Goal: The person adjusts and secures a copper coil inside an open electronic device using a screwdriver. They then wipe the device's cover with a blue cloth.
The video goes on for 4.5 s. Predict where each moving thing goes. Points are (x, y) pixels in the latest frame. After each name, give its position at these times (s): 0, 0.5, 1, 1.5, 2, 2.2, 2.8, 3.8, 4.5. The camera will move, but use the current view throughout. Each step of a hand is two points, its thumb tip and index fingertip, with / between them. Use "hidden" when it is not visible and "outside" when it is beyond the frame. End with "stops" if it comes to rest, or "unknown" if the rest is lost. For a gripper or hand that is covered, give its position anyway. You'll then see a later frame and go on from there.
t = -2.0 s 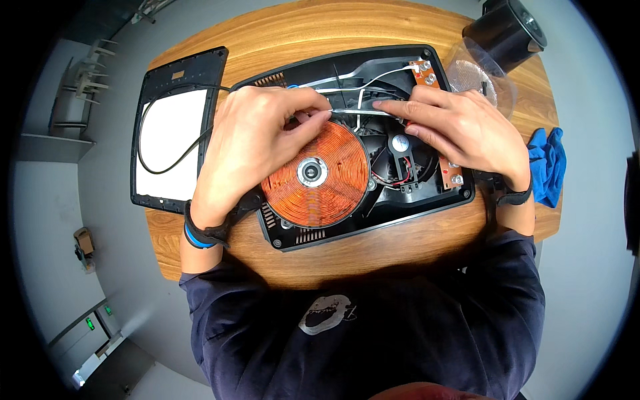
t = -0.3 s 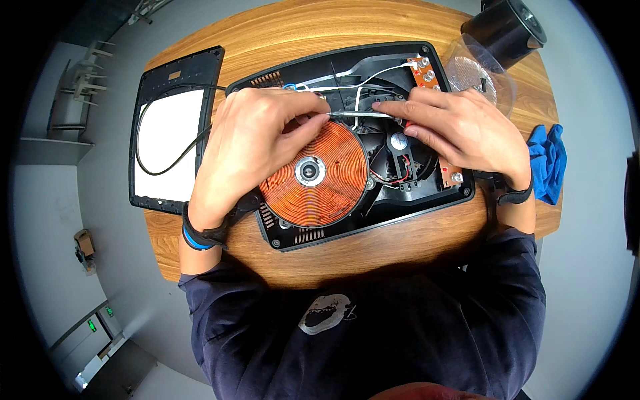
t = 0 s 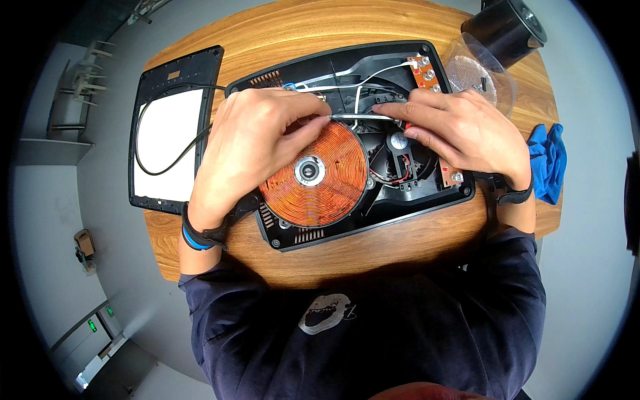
screwdriver with stars-and-stripes handle: (400, 122) (411, 117) (421, 86) (343, 55) (326, 60) (324, 63) (323, 64) (315, 72) (283, 76)
left hand: (323, 120)/(318, 113) (282, 105)/(281, 98) (310, 156)/(296, 111) (315, 164)/(294, 121) (305, 161)/(292, 118) (299, 166)/(291, 119) (281, 176)/(293, 125) (279, 179)/(292, 126) (281, 175)/(294, 119)
right hand: (410, 132)/(385, 110) (417, 125)/(394, 103) (432, 99)/(409, 71) (356, 57)/(337, 46) (343, 54)/(321, 46) (342, 55)/(318, 51) (335, 56)/(315, 51) (335, 62)/(326, 52) (312, 71)/(307, 55)

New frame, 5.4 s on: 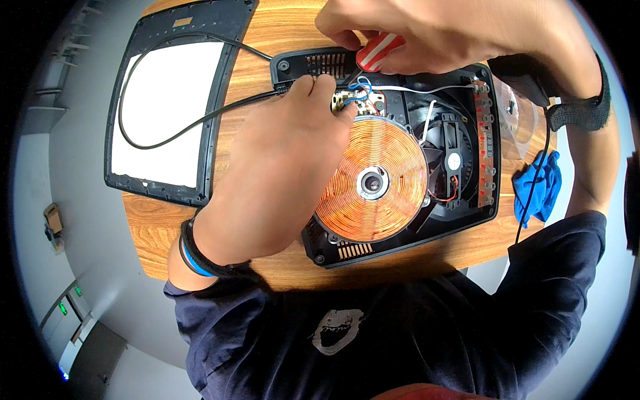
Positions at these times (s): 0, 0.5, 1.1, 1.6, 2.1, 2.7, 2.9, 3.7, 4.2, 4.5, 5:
screwdriver with stars-and-stripes handle: (375, 53) (376, 49) (376, 44) (360, 39) (368, 47) (367, 48) (375, 52) (373, 47) (372, 52) (373, 48) (377, 49)
left hand: (315, 149)/(342, 110) (313, 146)/(341, 102) (302, 152)/(335, 111) (314, 148)/(338, 101) (302, 147)/(334, 106) (314, 146)/(341, 99) (311, 145)/(338, 101) (301, 139)/(329, 101) (306, 141)/(329, 104) (309, 142)/(332, 102) (307, 139)/(332, 100)
right hand: (412, 63)/(413, 40) (404, 74)/(396, 39) (419, 59)/(382, 17) (368, 56)/outside (345, 40)/outside (378, 44)/outside (388, 80)/(397, 15) (386, 70)/outside (382, 66)/(375, 0) (375, 62)/(366, 1) (391, 58)/(372, 3)

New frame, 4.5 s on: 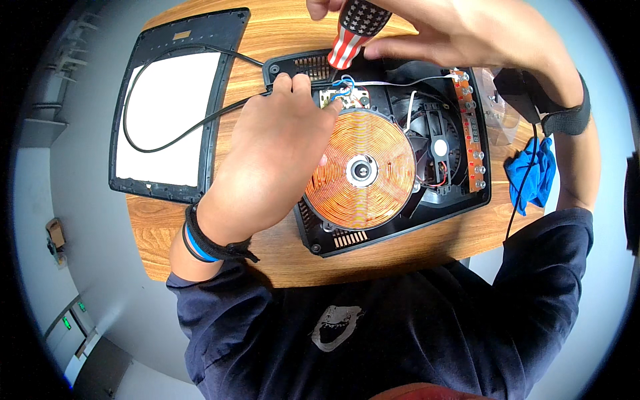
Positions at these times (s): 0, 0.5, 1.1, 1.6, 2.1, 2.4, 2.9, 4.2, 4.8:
screwdriver with stars-and-stripes handle: (348, 44) (353, 46) (356, 47) (373, 27) (416, 33) (397, 37) (384, 31) hidden (420, 38)
open induction cooker base with copper coil: (381, 146) (381, 146) (381, 146) (381, 146) (381, 146) (381, 146) (386, 138) (392, 126) (392, 126)
left hand: (302, 139)/(322, 102) (300, 137)/(322, 100) (302, 139)/(320, 100) (303, 133)/(324, 100) (327, 176)/(361, 120) (351, 218)/(384, 167) (329, 194)/(375, 158) (298, 192)/(359, 148) (309, 179)/(352, 143)
right hand: (350, 55)/(340, 6) (366, 52)/(345, 8) (378, 42)/(380, 1) (395, 27)/outside (438, 40)/(435, 15) (418, 47)/(405, 29) (400, 44)/(387, 33) (491, 98)/(486, 85) (488, 134)/(489, 119)

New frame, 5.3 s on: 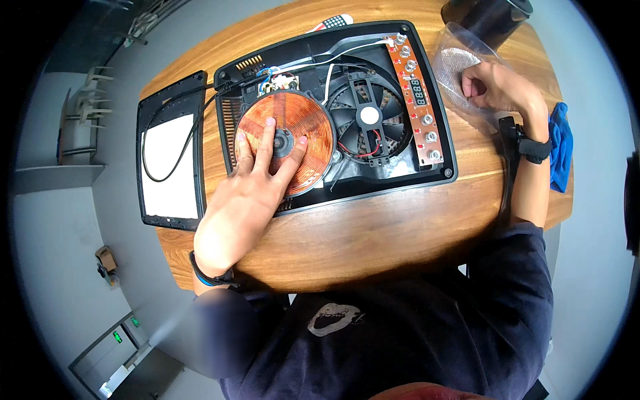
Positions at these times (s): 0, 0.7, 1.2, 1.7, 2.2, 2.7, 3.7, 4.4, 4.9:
left hand: (266, 195)/(298, 142) (266, 192)/(299, 142) (271, 178)/(275, 136) (236, 108)/(227, 84) (229, 101)/(225, 85) (230, 107)/(227, 87) (210, 97)/(207, 95) (221, 93)/(221, 87) (225, 94)/(222, 86)
right hand: (478, 100)/(472, 90) (478, 102)/(474, 93) (471, 94)/(473, 89) (474, 97)/(476, 90) (471, 94)/(470, 90) (471, 97)/(470, 87) (469, 88)/(473, 81) (251, 70)/(250, 61) (258, 75)/(250, 74)

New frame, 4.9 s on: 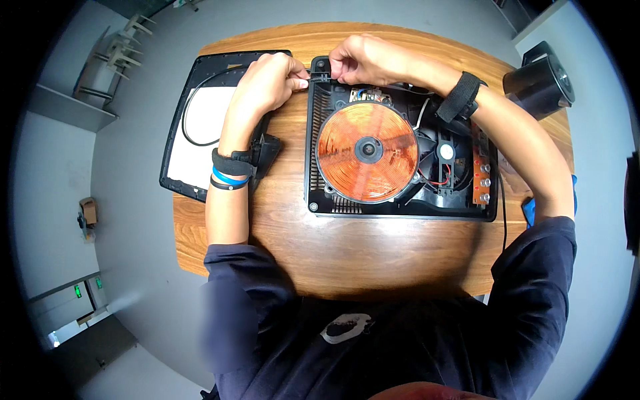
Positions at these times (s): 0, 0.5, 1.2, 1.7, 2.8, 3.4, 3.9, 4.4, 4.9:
left hand: (303, 84)/(301, 75) (302, 82)/(301, 77) (309, 112)/(308, 78) (330, 150)/(319, 97) (325, 159)/(318, 106) (329, 160)/(317, 106) (182, 102)/(172, 96) (178, 125)/(176, 123) (198, 140)/(193, 137)
right hand: (345, 79)/(336, 75) (386, 74)/(374, 60) (487, 156)/(479, 111) (502, 147)/(502, 131) (488, 155)/(497, 129) (491, 162)/(498, 137) (494, 150)/(495, 117) (483, 172)/(472, 134) (499, 153)/(495, 119)

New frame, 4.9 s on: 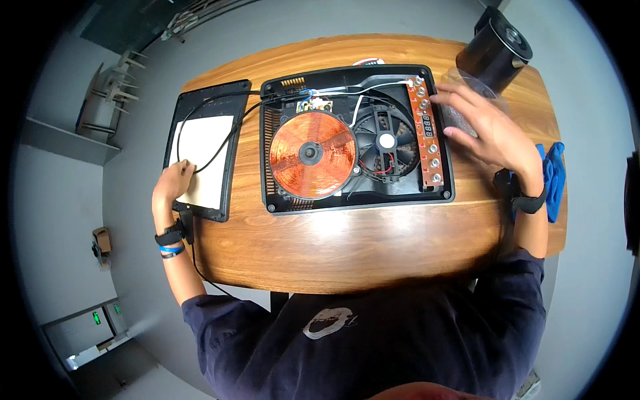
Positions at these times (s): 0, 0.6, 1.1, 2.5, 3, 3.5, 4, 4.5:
screwdriver with stars-and-stripes handle: (366, 62) (366, 62) hidden (362, 37) (442, 164) (392, 220) (386, 196) (396, 198)
black cooker cover with white panel: (204, 152) (204, 152) (204, 152) (204, 152) (204, 152) (204, 152) (197, 177) (204, 192)
clear plastic container: (474, 98) (474, 98) (482, 129) (473, 173) stops
left hand: (190, 165)/(186, 163) (311, 224)/(310, 151) (320, 214)/(314, 149) (329, 205)/(324, 150) (325, 197)/(325, 141) (257, 166)/(235, 114) (224, 187)/(199, 182) (238, 205)/(218, 207)
right hand: (452, 132)/(438, 98) (450, 143)/(437, 103) (466, 169)/(456, 129) (382, 48)/(376, 33) (456, 182)/(469, 163) (408, 229)/(414, 213) (403, 212)/(398, 207) (354, 237)/(344, 227)

